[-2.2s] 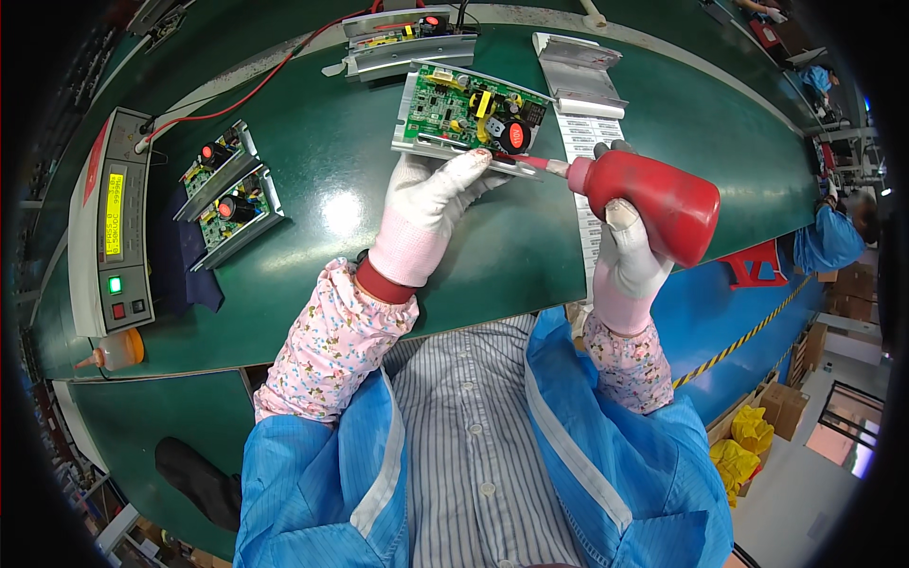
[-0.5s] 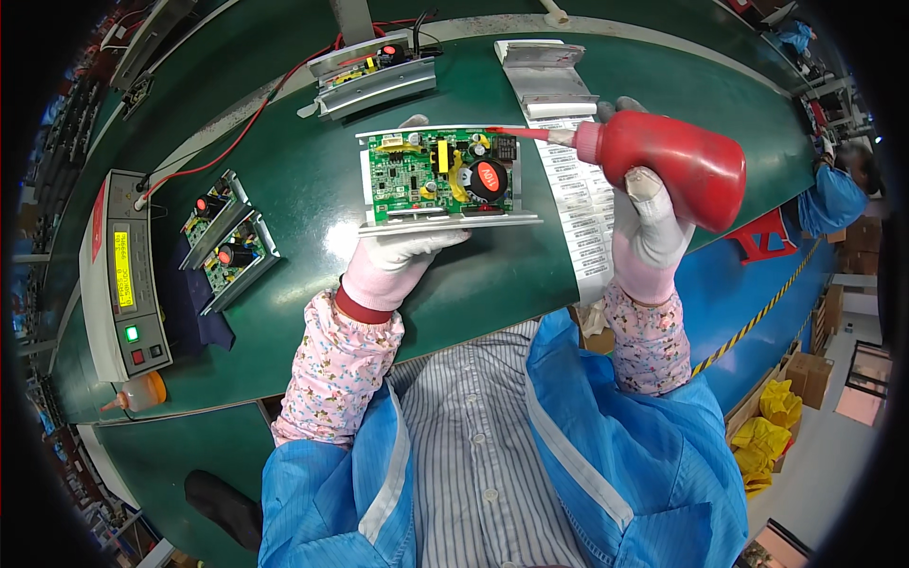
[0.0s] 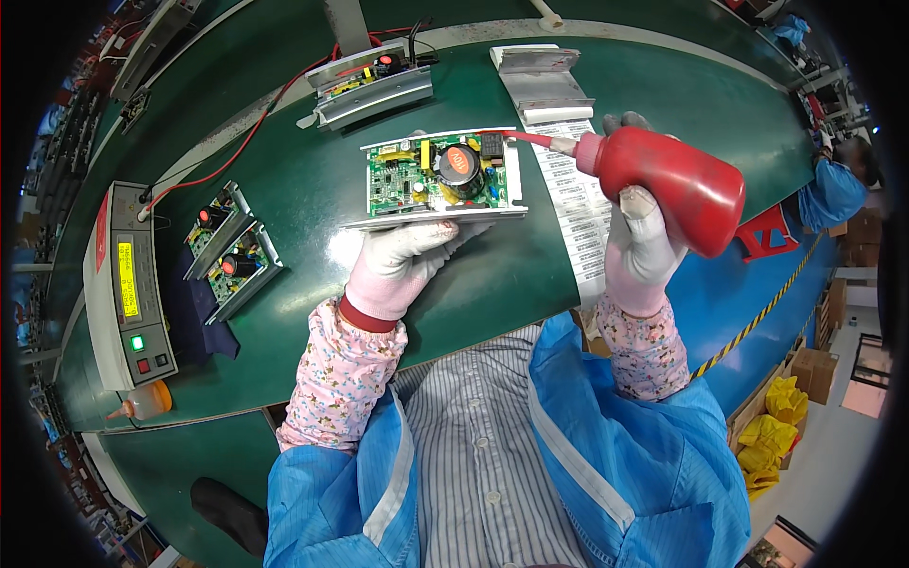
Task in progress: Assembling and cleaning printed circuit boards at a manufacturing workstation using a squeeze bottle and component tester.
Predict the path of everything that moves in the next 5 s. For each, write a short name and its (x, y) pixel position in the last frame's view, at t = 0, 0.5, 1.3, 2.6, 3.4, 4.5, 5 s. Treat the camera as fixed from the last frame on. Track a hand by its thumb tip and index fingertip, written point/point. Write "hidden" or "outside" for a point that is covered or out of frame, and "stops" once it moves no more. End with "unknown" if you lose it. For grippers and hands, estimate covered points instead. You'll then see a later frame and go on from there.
circuit board in aluminium bracket: (440, 177) (433, 190) (444, 232) (476, 224) stops
red squeeze bottle: (665, 182) (677, 156) (628, 150) hidden (705, 203) stops
circuit board in aluminium bracket: (372, 87) (372, 87) (372, 87) (372, 87) (371, 86) (252, 308) (231, 275)
black test cable: (413, 41) (413, 41) (413, 41) (413, 41) (415, 42) (466, 67) (477, 79)
left hand: (439, 240)/(447, 171) (400, 209)/(444, 167) (395, 176)/(466, 186) (421, 172)/(386, 148) (393, 69)/(388, 59) (269, 327)/(239, 287) (431, 229)/(444, 177)
right hand: (613, 195)/(662, 144) (642, 153)/(672, 127) (609, 175)/(616, 128) (667, 147)/(680, 117) (427, 19)/(437, 15) (478, 113)/(488, 111) (478, 121)/(490, 117)

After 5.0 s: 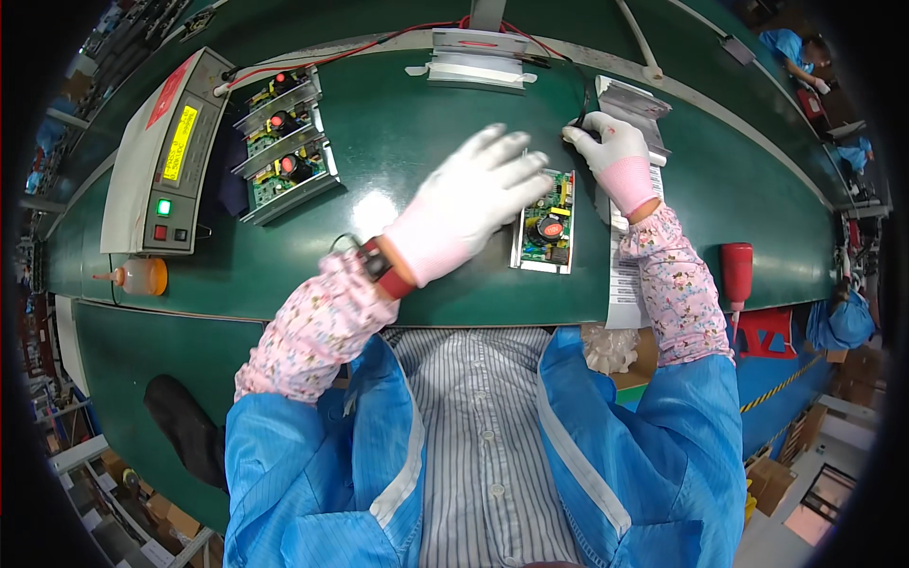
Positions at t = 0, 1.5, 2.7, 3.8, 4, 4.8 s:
circuit board in aluminium bracket: (545, 223) (526, 154) (492, 67) stops
circuit board in aluminium bracket: hidden (695, 110) (693, 120) (533, 174) stops
barcode label strip: (625, 263) (625, 263) (625, 263) (625, 263) (625, 263) (636, 231)
black test cable: (584, 97) (583, 107) (540, 44) stops
left hand: (507, 205)/(538, 164) (521, 186)/(517, 174) (474, 108)/(478, 77) (176, 196)/(143, 203) (329, 176)/(306, 150) (638, 285)/(637, 291)
right hand: (570, 132)/(579, 134) (561, 147)/(578, 156) (709, 117)/(716, 115) (613, 224)/(636, 193) (644, 288)/(664, 257) (642, 304)/(649, 288)

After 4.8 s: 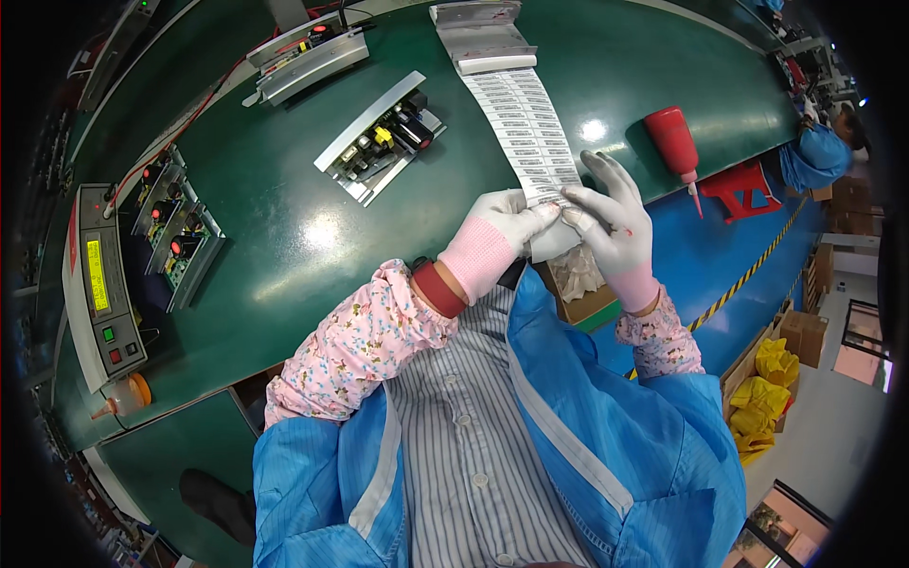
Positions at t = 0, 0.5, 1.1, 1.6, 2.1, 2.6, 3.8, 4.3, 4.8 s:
left hand: (552, 199)/(558, 205) (466, 180)/(465, 164) (342, 140)/(354, 128) (360, 138)/(356, 129) (356, 140)/(352, 130) (342, 146)/(312, 125) (331, 151)/(299, 121) (277, 168)/(285, 135) (136, 259)/(161, 226)
right hand: (571, 216)/(570, 196) (583, 164)/(571, 151) (388, 95)/(402, 102) (390, 103)/(408, 101) (436, 123)/(403, 83) (425, 114)/(425, 82) (410, 129)/(417, 94) (317, 193)/(292, 139) (312, 324)/(282, 247)

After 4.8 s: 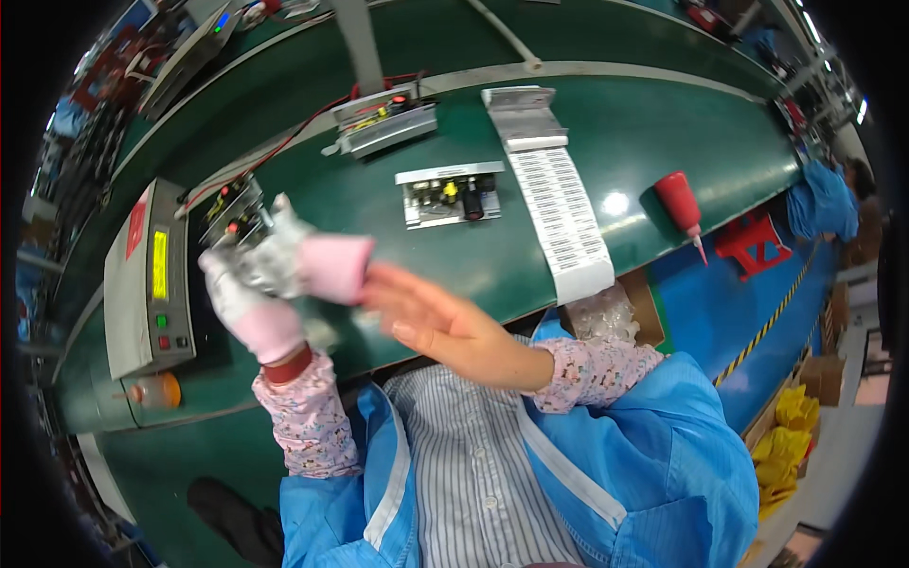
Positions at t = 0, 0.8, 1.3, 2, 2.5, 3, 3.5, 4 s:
left hand: (220, 256)/(248, 236) (317, 337)/(312, 314) (336, 346)/(333, 325) (362, 386)/(369, 376) (344, 304)/(325, 296) (395, 386)/(396, 375) (570, 296)/(575, 284) (633, 264)/(640, 254)
right hand: (391, 331)/(370, 269) (332, 252)/(324, 226) (360, 429)/(357, 425) (396, 371)/(390, 360) (441, 366)/(431, 361) (549, 303)/(535, 299) (603, 326)/(607, 320) (555, 372)/(561, 366)

